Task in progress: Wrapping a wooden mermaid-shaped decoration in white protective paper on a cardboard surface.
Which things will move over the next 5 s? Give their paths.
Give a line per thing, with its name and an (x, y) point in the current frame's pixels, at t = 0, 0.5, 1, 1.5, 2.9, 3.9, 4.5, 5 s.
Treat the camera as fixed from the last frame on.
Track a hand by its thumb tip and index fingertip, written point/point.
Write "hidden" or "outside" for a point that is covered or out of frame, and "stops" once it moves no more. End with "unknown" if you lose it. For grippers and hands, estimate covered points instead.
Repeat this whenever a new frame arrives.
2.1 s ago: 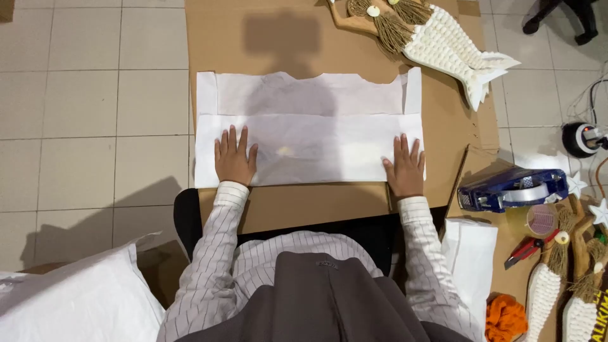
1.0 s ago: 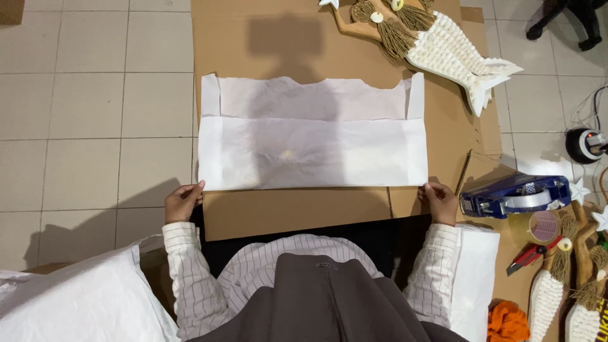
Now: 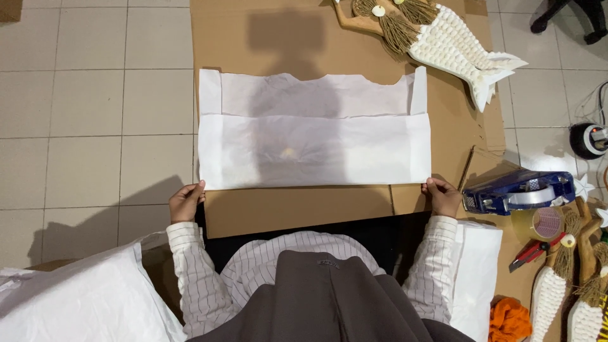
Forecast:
white paper-wrapped mermaid package: (314, 138) (313, 142) (313, 158) (313, 154) (314, 171) (316, 175) stops
left hand: (204, 181)/(201, 185) (206, 182)/(203, 186) (209, 163)/(196, 164) (207, 153)/(193, 141) (198, 155)/(198, 147) (203, 158)/(195, 150) (212, 154)/(197, 138) (205, 146)/(196, 140)
right hand: (429, 177)/(430, 178) (423, 177)/(429, 178) (418, 156)/(432, 150) (415, 139)/(427, 129) (430, 154)/(426, 143) (421, 155)/(429, 151) (426, 151)/(432, 145) (430, 149)/(437, 144)

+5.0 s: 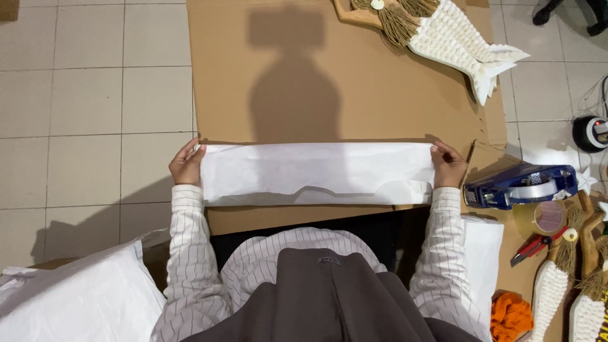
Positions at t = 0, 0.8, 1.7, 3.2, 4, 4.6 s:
white paper-wrapped mermaid package: (317, 174) (314, 174) (321, 174) (314, 156) stops
left hand: (204, 145)/(195, 139) (248, 166)/(239, 149) (242, 171)/(230, 148) (229, 168)/(202, 145) (202, 168)/(195, 171) (203, 139)/(199, 143)
right hand: (432, 146)/(438, 141) (429, 152)/(435, 145) (367, 157)/(373, 140) (404, 131)/(418, 118) (405, 131)/(419, 118) (434, 148)/(439, 151)

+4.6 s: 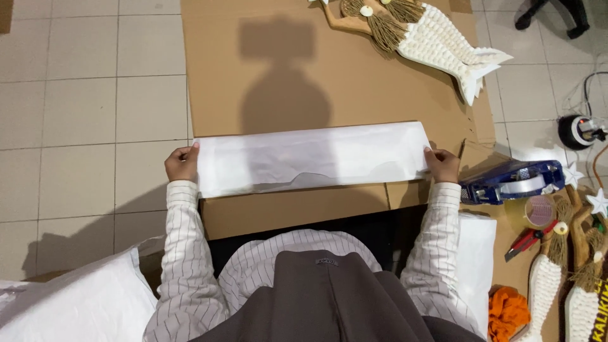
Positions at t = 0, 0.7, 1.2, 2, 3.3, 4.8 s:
left hand: (196, 144)/(193, 148) (210, 144)/(193, 130) (248, 151)/(230, 136) stops
right hand: (424, 148)/(429, 151) (420, 160)/(427, 166) (335, 147)/(338, 127) (521, 204)/(521, 199) (506, 188)/(496, 188) (490, 196)/(483, 192)

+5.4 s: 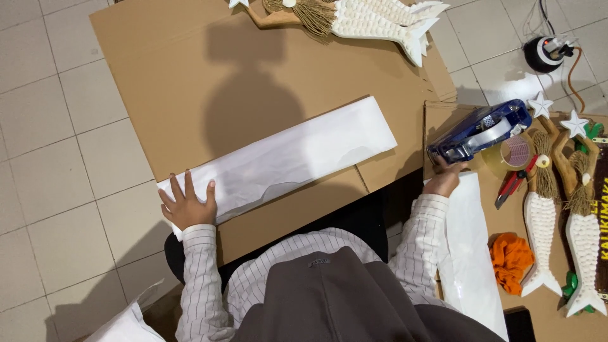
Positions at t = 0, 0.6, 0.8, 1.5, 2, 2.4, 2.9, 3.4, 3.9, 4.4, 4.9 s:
piece of clear tape: hidden hidden hidden hidden hidden hidden hidden hidden (416, 153) (319, 173) (311, 177)
right hand: (467, 163)/(440, 159) (465, 146)/(452, 148) (462, 146)/(454, 149) (457, 149)/(451, 153) (457, 148)/(452, 154) (459, 147)/(451, 155) (463, 154)/(453, 150) (459, 154)/(452, 151) (420, 148)/(416, 146) (319, 176)/(335, 134) (312, 177)/(308, 179)

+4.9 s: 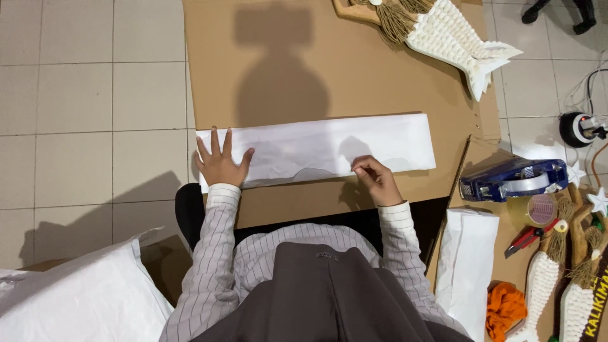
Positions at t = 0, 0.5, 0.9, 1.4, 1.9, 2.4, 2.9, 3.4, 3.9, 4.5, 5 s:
white paper-wrapped mermaid package: (314, 151) (316, 149) (315, 149) (312, 148) (305, 149) (300, 146) (302, 141) (309, 140) (315, 143) (331, 139) (330, 144)
piece of clear tape: (353, 168) (334, 167) (331, 168) (329, 167) (327, 165) (331, 167) (321, 167) (326, 169) (326, 165) hidden hidden
right hand: (355, 168)/(351, 169) (332, 172)/(338, 147) (327, 173)/(336, 157) (325, 170)/(336, 159) (325, 166)/(336, 160) (326, 164)/(348, 164) (309, 190)/(313, 160) (320, 186)/(316, 163) (410, 167)/(439, 165) (435, 147)/(423, 142) (376, 153)/(366, 148)

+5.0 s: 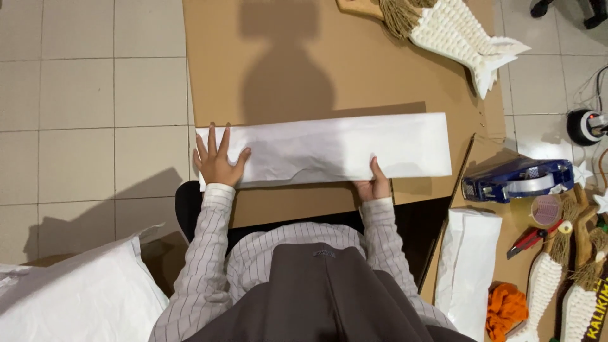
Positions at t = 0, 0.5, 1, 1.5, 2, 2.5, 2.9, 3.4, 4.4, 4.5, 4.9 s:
white paper-wrapped mermaid package: (323, 150) (344, 156) (428, 193) outside (531, 332) (536, 309) stops
large white paper sheet: (90, 297) (90, 297) (90, 297) (90, 297) (90, 297) (90, 297) (90, 297) outside outside outside outside
left hand: (251, 150)/(229, 128) (266, 155)/(248, 130) (246, 126)/(244, 123) (414, 177)/(416, 190) (385, 192)/(386, 192) (440, 268)/(452, 273) (354, 247)/(371, 233) (169, 253)/(151, 254) (92, 287)/(92, 294) (93, 270)/(100, 277) (288, 215)/(284, 203)
right hand: (375, 155)/(365, 149) (371, 167)/(369, 159) (428, 213)/(423, 202) outside outside/(477, 337) (440, 272)/(448, 271) (359, 150)/(362, 144) (333, 154)/(334, 146) (326, 163)/(326, 157) (308, 178)/(306, 172) (358, 180)/(306, 171)

